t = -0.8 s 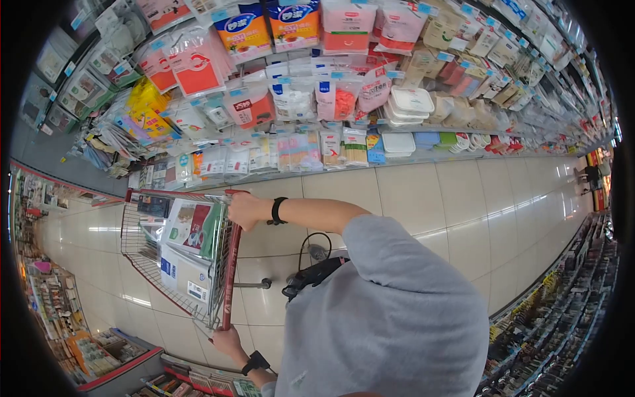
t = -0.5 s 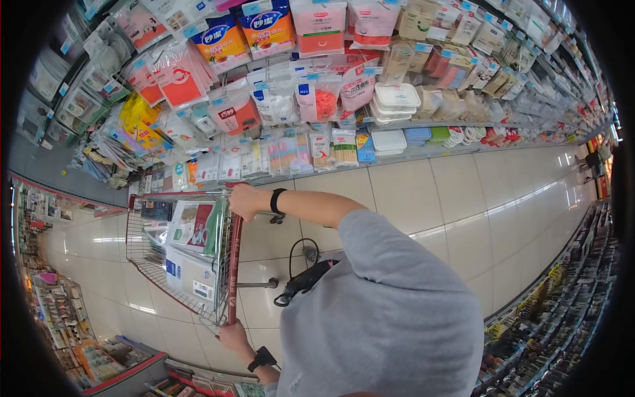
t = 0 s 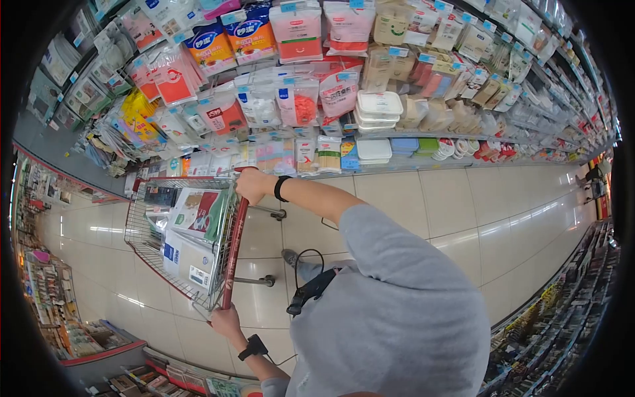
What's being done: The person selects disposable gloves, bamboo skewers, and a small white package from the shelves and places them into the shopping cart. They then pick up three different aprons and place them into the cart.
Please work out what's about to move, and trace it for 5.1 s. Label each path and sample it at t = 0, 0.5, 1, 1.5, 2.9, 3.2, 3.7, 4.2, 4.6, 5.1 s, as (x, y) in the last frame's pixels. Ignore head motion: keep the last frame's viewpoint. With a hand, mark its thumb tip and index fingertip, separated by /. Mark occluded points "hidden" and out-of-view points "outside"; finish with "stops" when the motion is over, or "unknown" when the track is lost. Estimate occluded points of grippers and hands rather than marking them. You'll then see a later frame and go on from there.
red-handled wire shopping cart: (189, 238) (218, 241) (231, 243) (246, 242) (260, 234) (250, 232) (235, 229) (219, 228) stops
left hand: (229, 304)/(225, 311) (280, 316)/(274, 322) (306, 314)/(301, 320) (336, 308)/(331, 313) (343, 298)/(339, 304) (333, 294)/(329, 301) (311, 286)/(309, 291) (288, 275)/(285, 282) (277, 272)/(275, 277) (272, 269)/(271, 274)
right hand: (254, 199)/(251, 193) (309, 204)/(305, 199) (334, 201)/(331, 195) (355, 192)/(351, 187) (360, 182)/(353, 178) (348, 177)/(342, 173) (322, 168)/(315, 165) (294, 158)/(284, 155) (312, 108)/(311, 100) (301, 89)/(304, 80)

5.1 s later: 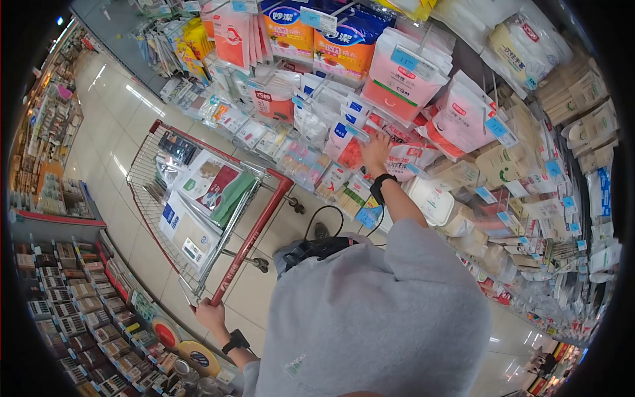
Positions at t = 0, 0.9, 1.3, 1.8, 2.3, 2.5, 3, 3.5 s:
clear pack of coral-pink gloves with blue logo: (347, 147) (321, 183) (326, 182) (231, 208) (207, 283) (211, 281) (219, 272) (236, 281)
clear pack of coral-pink gloves with blue logo: hidden (359, 126) (359, 126) (359, 126) (359, 126) (359, 126) (361, 130) (339, 153)
left hand: (215, 302)/(212, 305) (222, 276)/(206, 265) (280, 199)/(258, 172) (230, 229)/(214, 217) (194, 293)/(194, 286) (200, 294)/(195, 288) (214, 283)/(200, 270) (232, 295)/(215, 281)
right hand: (363, 142)/(373, 133) (333, 177)/(332, 170) (343, 169)/(335, 166) (307, 129)/(304, 132) (320, 132)/(337, 123) (328, 135)/(344, 129) (371, 137)/(377, 140) (360, 150)/(360, 151)

